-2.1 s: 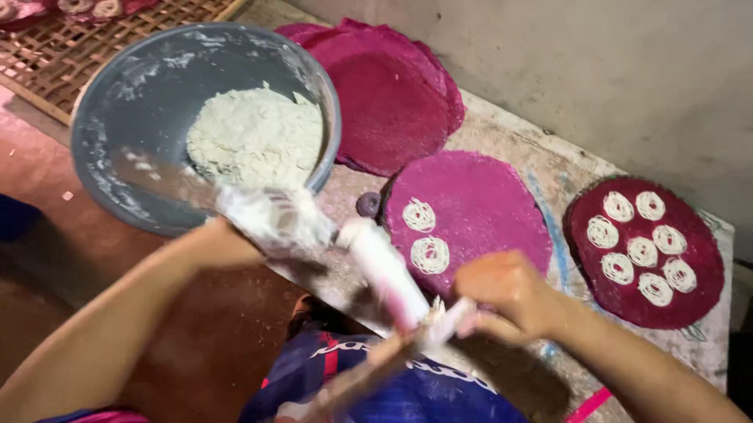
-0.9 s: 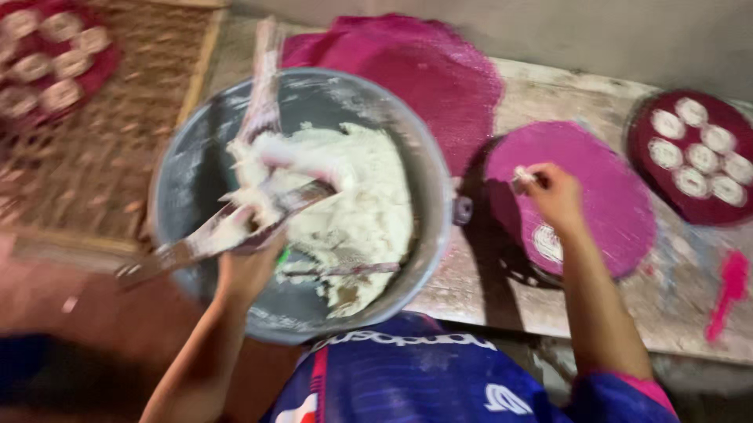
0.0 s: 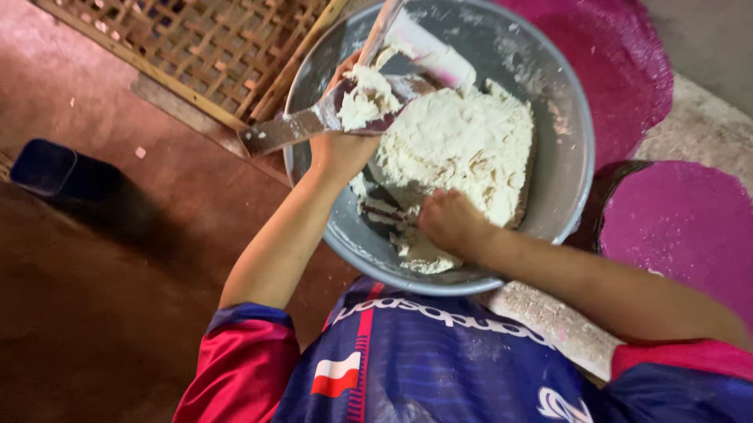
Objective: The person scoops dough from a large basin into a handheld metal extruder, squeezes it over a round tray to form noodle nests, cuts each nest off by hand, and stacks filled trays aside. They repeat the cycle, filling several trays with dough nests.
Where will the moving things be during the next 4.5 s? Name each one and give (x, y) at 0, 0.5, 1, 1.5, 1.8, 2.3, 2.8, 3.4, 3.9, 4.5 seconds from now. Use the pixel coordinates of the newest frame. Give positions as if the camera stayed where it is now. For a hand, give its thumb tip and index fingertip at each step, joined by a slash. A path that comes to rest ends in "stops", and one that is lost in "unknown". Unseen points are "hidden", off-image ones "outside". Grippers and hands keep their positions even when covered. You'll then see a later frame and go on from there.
metal extruder barrel with handles: (367, 106) (363, 103) (366, 101) (430, 158) (380, 142) (405, 158) (396, 120) (399, 107) (406, 161) (384, 145)
white extruder plunger with handles: (409, 39) (409, 35) (414, 40) (480, 116) (433, 98) (469, 123) (445, 46) (423, 30) (461, 133) (437, 103)
dough scooping knife: (388, 213) (394, 180) (439, 239) (479, 160) (491, 161) (497, 159) (459, 131) (445, 165) (496, 182) (480, 167)
left hand: (392, 105)/(368, 54) (397, 105)/(364, 47) (398, 109)/(372, 57) (430, 171)/(435, 123) (394, 166)/(398, 144) (425, 178)/(431, 123) (400, 121)/(396, 67) (397, 110)/(382, 41) (426, 183)/(422, 129) (404, 162)/(405, 106)
right hand: (439, 227)/(444, 228) (428, 200)/(426, 195) (473, 240)/(448, 231) (501, 175)/(488, 161) (545, 186)/(521, 162) (540, 171)/(518, 157) (471, 178)/(465, 132) (460, 190)/(456, 160) (473, 189)/(466, 177) (528, 190)/(512, 178)

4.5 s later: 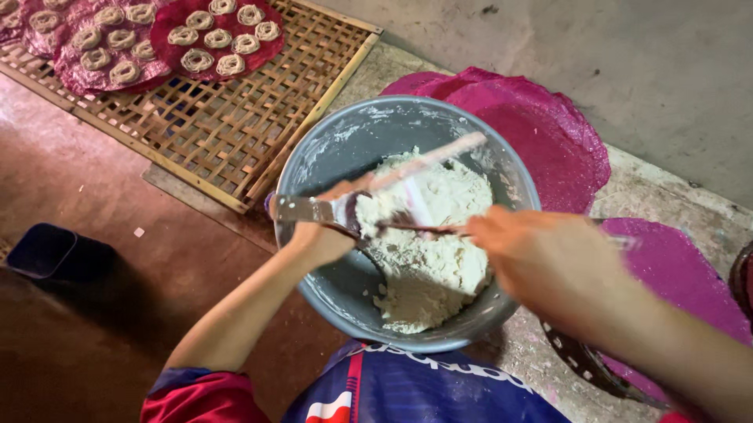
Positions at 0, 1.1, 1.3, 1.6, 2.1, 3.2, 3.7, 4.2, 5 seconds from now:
metal extruder barrel with handles: (362, 215) (365, 175) (384, 217) (381, 231) (368, 222) (342, 169) (457, 292) (617, 325) (706, 325)
white extruder plunger with handles: (406, 179) (386, 120) (421, 161) (429, 201) (413, 190) (358, 113) (552, 249) (719, 345) outside
dough scooping knife: (438, 229) (413, 226) (440, 227) (476, 251) (437, 238) (396, 241) (398, 262) (400, 281) (400, 281)
left hand: (382, 229)/(379, 182) (368, 181)/(339, 120) (377, 208)/(367, 151) (397, 240)/(394, 193) (395, 243)/(386, 189) (335, 155)/(309, 129) (453, 303)/(469, 280) (642, 365)/(661, 333) (525, 279)/(521, 253)
right hand: (482, 247)/(467, 237) (430, 243)/(419, 217) (452, 236)/(442, 231) (455, 260)/(445, 249) (481, 260)/(467, 247) (414, 262)/(401, 235) (604, 251)/(589, 173) (704, 376)/outside outside/(710, 363)

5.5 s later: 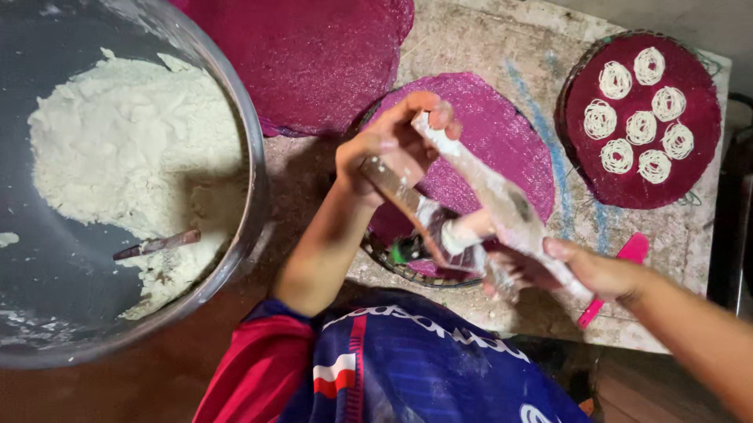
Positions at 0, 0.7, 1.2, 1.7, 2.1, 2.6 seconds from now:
metal extruder barrel with handles: (441, 237) (437, 193) (434, 175) (433, 158) (424, 200) (415, 145)
white extruder plunger with handles: (504, 211) (472, 171) (471, 155) (470, 152) (464, 175) (441, 120)
left hand: (380, 140)/(428, 106) (346, 97)/(369, 100) (353, 76)/(374, 83) (377, 146)/(395, 141) (333, 96)/(392, 77) (317, 43)/(346, 51)
right hand: (545, 242)/(492, 255) (507, 198)/(492, 238) (505, 187)/(496, 223) (504, 183)/(487, 201) (507, 187)/(476, 217) (478, 136)/(475, 183)

